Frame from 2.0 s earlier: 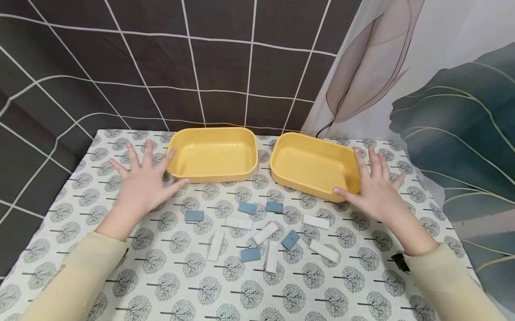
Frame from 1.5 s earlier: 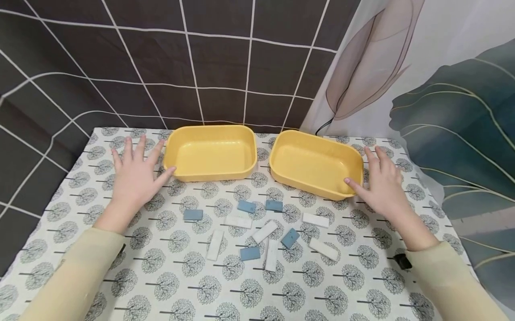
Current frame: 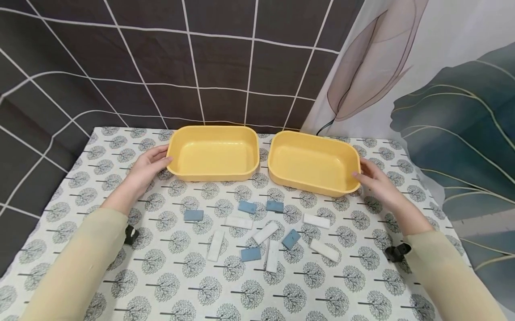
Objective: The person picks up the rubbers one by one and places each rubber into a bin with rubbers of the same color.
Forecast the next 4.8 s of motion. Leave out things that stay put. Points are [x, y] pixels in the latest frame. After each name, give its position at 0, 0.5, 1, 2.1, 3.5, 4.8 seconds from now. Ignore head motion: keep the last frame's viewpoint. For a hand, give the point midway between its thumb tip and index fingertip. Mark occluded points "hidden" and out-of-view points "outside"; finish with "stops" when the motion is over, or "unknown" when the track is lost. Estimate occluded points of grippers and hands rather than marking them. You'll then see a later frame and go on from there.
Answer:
yellow plastic bin: [213, 153] [218, 154] [220, 156] [222, 161] stops
left hand: [173, 150] [177, 150] [180, 151] [181, 156] stops
right hand: [358, 165] [355, 160] [355, 160] [359, 166] [364, 179] [321, 218]

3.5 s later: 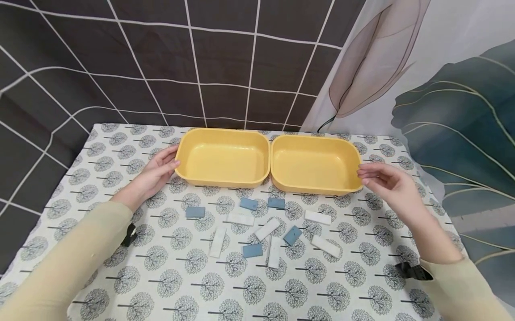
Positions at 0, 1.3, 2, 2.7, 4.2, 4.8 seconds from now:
white rectangular rubber: [318, 218] [318, 218] [318, 217] [318, 218] [276, 192] [252, 172]
right hand: [366, 176] [323, 215] [320, 217] [320, 219] [281, 191] [256, 169]

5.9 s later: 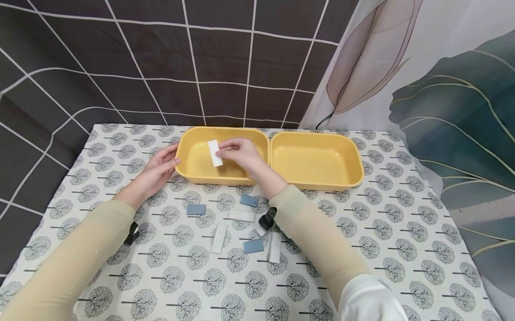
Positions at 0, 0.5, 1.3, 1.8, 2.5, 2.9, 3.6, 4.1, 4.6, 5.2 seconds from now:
white rectangular rubber: [215, 153] [203, 151] [199, 151] [199, 155] stops
right hand: [219, 151] [209, 148] [203, 149] [204, 153] [205, 159] [206, 160] [207, 162] [207, 161] [206, 160] [215, 156]

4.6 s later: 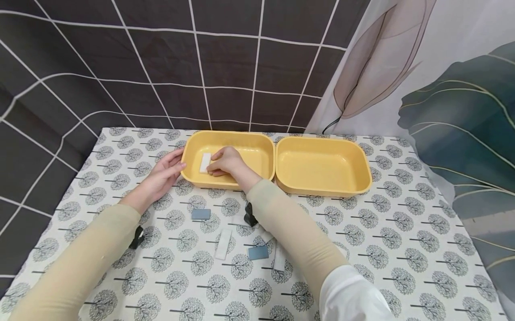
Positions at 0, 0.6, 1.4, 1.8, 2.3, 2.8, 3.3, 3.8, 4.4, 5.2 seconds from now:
right hand: [211, 164] [220, 160] [246, 163] [272, 176] [291, 195] [306, 212] [316, 226] [325, 238] [329, 246] [327, 249]

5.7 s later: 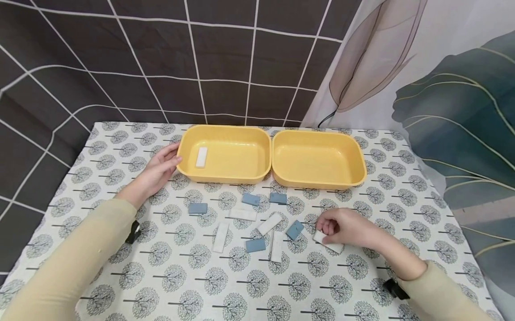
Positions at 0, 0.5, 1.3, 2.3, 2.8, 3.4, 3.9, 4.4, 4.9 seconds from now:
white rectangular rubber: [328, 242] [326, 237] [304, 217] [269, 199] [256, 188] [250, 177] [243, 166] [236, 162] [229, 161]
right hand: [323, 239] [322, 234] [302, 214] [269, 195] [256, 183] [249, 171] [243, 160] [236, 155] [230, 154]

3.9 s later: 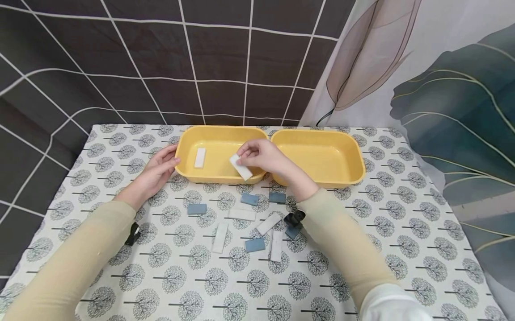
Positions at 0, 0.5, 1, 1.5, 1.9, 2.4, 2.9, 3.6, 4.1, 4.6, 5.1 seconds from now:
white rectangular rubber: [241, 167] [234, 163] [227, 161] [222, 159] [217, 157] [213, 155] stops
right hand: [241, 160] [234, 155] [228, 154] [225, 153] [221, 150] [218, 148] [218, 150] stops

